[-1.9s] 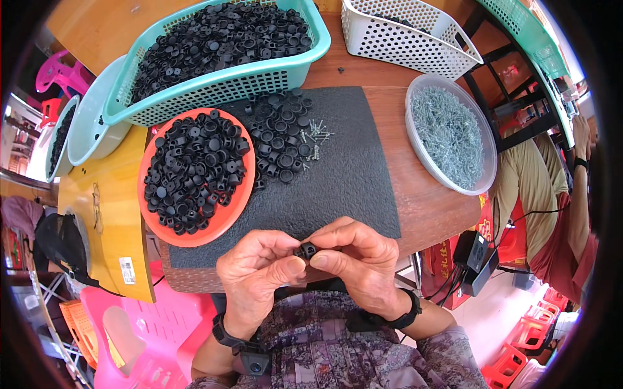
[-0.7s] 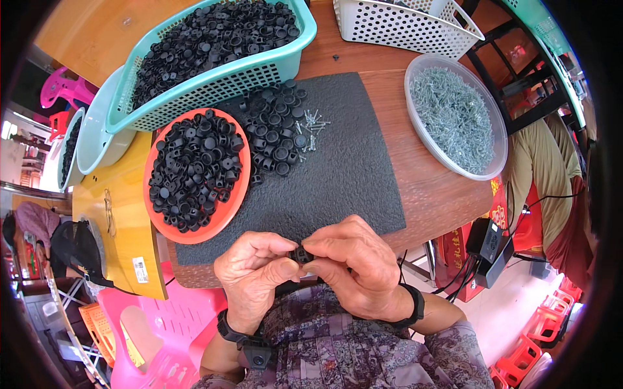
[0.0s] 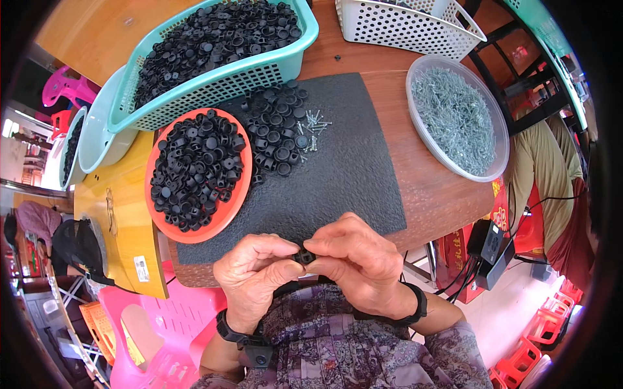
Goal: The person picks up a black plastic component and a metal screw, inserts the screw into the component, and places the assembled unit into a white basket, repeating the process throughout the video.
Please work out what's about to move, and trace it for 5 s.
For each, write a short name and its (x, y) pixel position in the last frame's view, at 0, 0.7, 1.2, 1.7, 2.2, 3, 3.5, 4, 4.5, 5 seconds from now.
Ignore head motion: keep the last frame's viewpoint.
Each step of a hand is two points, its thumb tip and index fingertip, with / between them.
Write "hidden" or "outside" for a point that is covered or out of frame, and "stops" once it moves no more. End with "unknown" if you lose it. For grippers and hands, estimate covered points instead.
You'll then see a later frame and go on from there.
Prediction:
black plastic component: (305, 257) (313, 254) (313, 252) (313, 249) (314, 250) (309, 248) (307, 249) (299, 249) (296, 255) (294, 245)
left hand: (299, 265)/(287, 245) (314, 266)/(302, 240) (315, 265)/(304, 239) (315, 260)/(303, 235) (316, 260)/(304, 236) (314, 261)/(308, 232) (315, 261)/(307, 236) (307, 262)/(298, 239) (307, 267)/(293, 242) (300, 252)/(295, 238)
right hand: (311, 267)/(312, 244) (322, 259)/(319, 247) (323, 257)/(321, 244) (323, 257)/(323, 244) (322, 257)/(324, 244) (317, 255)/(315, 244) (318, 255)/(314, 239) (312, 262)/(311, 233) (302, 273)/(301, 240) (299, 272)/(298, 228)

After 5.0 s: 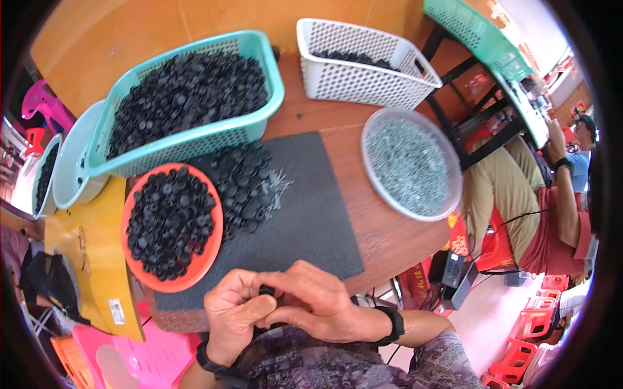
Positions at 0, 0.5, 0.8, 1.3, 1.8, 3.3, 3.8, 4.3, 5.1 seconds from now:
black plastic component: (267, 291) (330, 187) hidden hidden hidden hidden hidden hidden hidden
left hand: (272, 296)/(267, 285) (263, 304)/(269, 285) (177, 282)/(172, 273) (184, 258)/(181, 246) (188, 244)/(184, 236) (256, 289)/(252, 279) (256, 287)/(257, 277) (278, 265)/(283, 251) (267, 282)/(269, 265)
right hand: (273, 314)/(270, 277) (331, 199)/(327, 191) (383, 58)/(381, 51) (344, 144)/(339, 132) (336, 204)/(332, 199) (297, 218)/(287, 214) (294, 217)/(291, 214) (298, 221)/(295, 216) (308, 231)/(302, 223)

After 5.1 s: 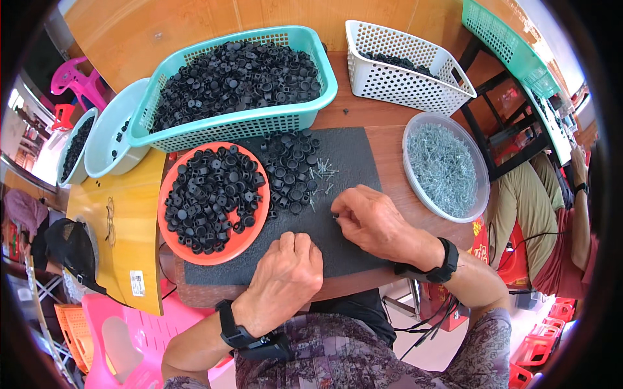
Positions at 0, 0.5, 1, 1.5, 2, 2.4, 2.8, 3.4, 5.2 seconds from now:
small black plastic insert: hidden (292, 261) (299, 276) (287, 285) (290, 285) (298, 293) (300, 293) (293, 296) (283, 285)
left hand: (301, 266)/(306, 249) (287, 264)/(297, 250) (295, 283)/(299, 262) (275, 284)/(288, 273) (293, 291)/(277, 261) (299, 298)/(281, 265) (301, 298)/(285, 268) (296, 300)/(279, 265) (274, 288)/(282, 275)
right hand: (346, 219)/(342, 211) (327, 269)/(320, 256) (311, 282)/(305, 270) (318, 281)/(310, 270) (311, 286)/(306, 276) (307, 291)/(304, 281) (308, 292)/(308, 281) (301, 297)/(300, 288) (331, 314)/(338, 307)

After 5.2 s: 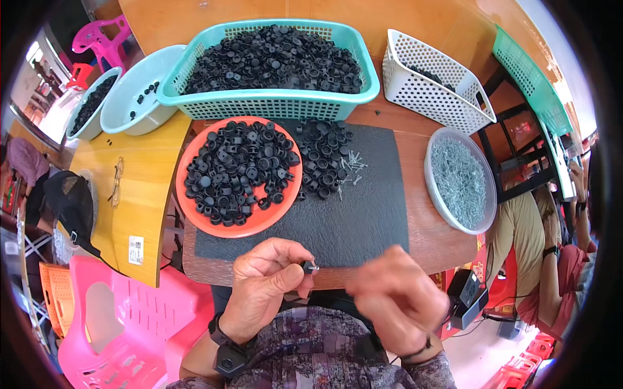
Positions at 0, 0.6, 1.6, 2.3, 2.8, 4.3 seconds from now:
small black plastic insert: (308, 266) (300, 267) (274, 260) (289, 250) (306, 257) (330, 265)
metal screw: (314, 267) hidden (280, 258) (295, 247) (312, 255) hidden
round black plastic cap: hidden hidden (280, 206) (304, 259) (321, 269) (340, 263)
left hand: (301, 269)/(305, 257) (297, 270)/(299, 258) (267, 263)/(269, 253) (280, 253)/(280, 243) (299, 259)/(295, 249) (329, 273)/(323, 259)
right hand: (356, 299)/(366, 291) (311, 271)/(313, 265) (294, 211)/(284, 201) (305, 269)/(315, 258) (323, 277)/(327, 259) (346, 269)/(340, 248)

